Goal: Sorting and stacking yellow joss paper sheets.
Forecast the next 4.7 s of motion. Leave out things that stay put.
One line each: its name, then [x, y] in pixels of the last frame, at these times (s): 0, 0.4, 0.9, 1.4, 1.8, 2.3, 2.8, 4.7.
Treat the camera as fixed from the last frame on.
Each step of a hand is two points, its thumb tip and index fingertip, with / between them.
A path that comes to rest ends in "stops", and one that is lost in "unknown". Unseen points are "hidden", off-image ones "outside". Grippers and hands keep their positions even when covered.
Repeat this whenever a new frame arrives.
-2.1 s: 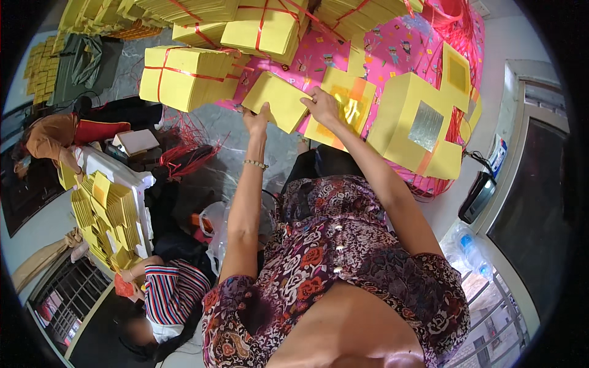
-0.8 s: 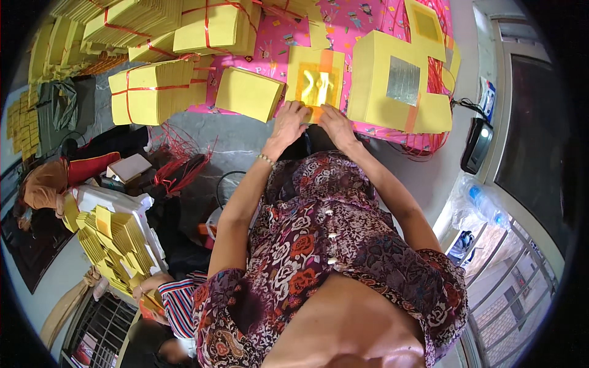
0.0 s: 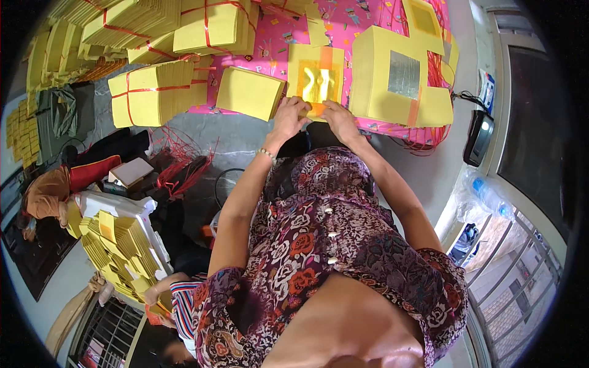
yellow joss paper sheets with gold foil: [316, 80] [316, 81] [316, 81] [321, 69] [316, 86] [323, 99] [316, 98] [348, 100]
left hand: [308, 121]/[308, 109] [309, 121]/[308, 109] [310, 122]/[311, 107] [304, 96]/[312, 79] [314, 101]/[323, 98] [316, 121]/[329, 111] [286, 123]/[304, 95] [288, 104]/[308, 91]

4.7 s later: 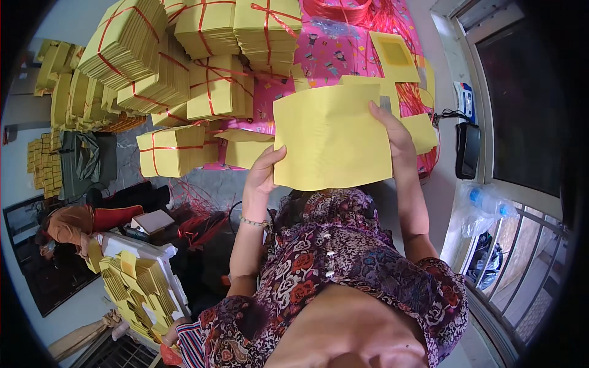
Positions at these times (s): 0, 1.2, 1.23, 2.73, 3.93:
yellow joss paper sheets with gold foil: [331, 137] [331, 127] [328, 126] [318, 131] [315, 131]
left hand: [281, 147]/[297, 135] [314, 135]/[324, 126] [312, 134]/[322, 126] [305, 129]/[298, 110] [303, 131]/[295, 115]
right hand: [372, 103]/[352, 102] [330, 116]/[319, 104] [335, 111]/[324, 102] [328, 122]/[324, 106] [327, 125]/[324, 105]

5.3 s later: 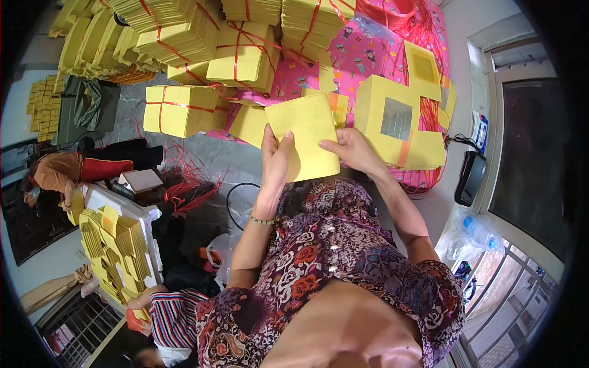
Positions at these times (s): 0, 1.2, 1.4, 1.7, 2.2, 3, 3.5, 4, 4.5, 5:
yellow joss paper sheets with gold foil: [304, 136] [283, 173] [269, 171] [258, 154] [267, 129] stops
left hand: [290, 132]/[286, 116] [269, 173]/[265, 162] [256, 175]/[255, 165] [245, 159]/[245, 149] [257, 133]/[256, 127] [259, 134]/[250, 138] [271, 137]/[258, 141] [276, 135]/[260, 142] [281, 129]/[259, 114] [275, 134]/[251, 146]
right hand: [320, 144]/[318, 146] [301, 100]/[298, 98] [283, 115]/[281, 106] [286, 133]/[279, 120] [298, 119]/[293, 112] [290, 124]/[292, 118] [290, 124]/[291, 115] [290, 125]/[292, 120] stops

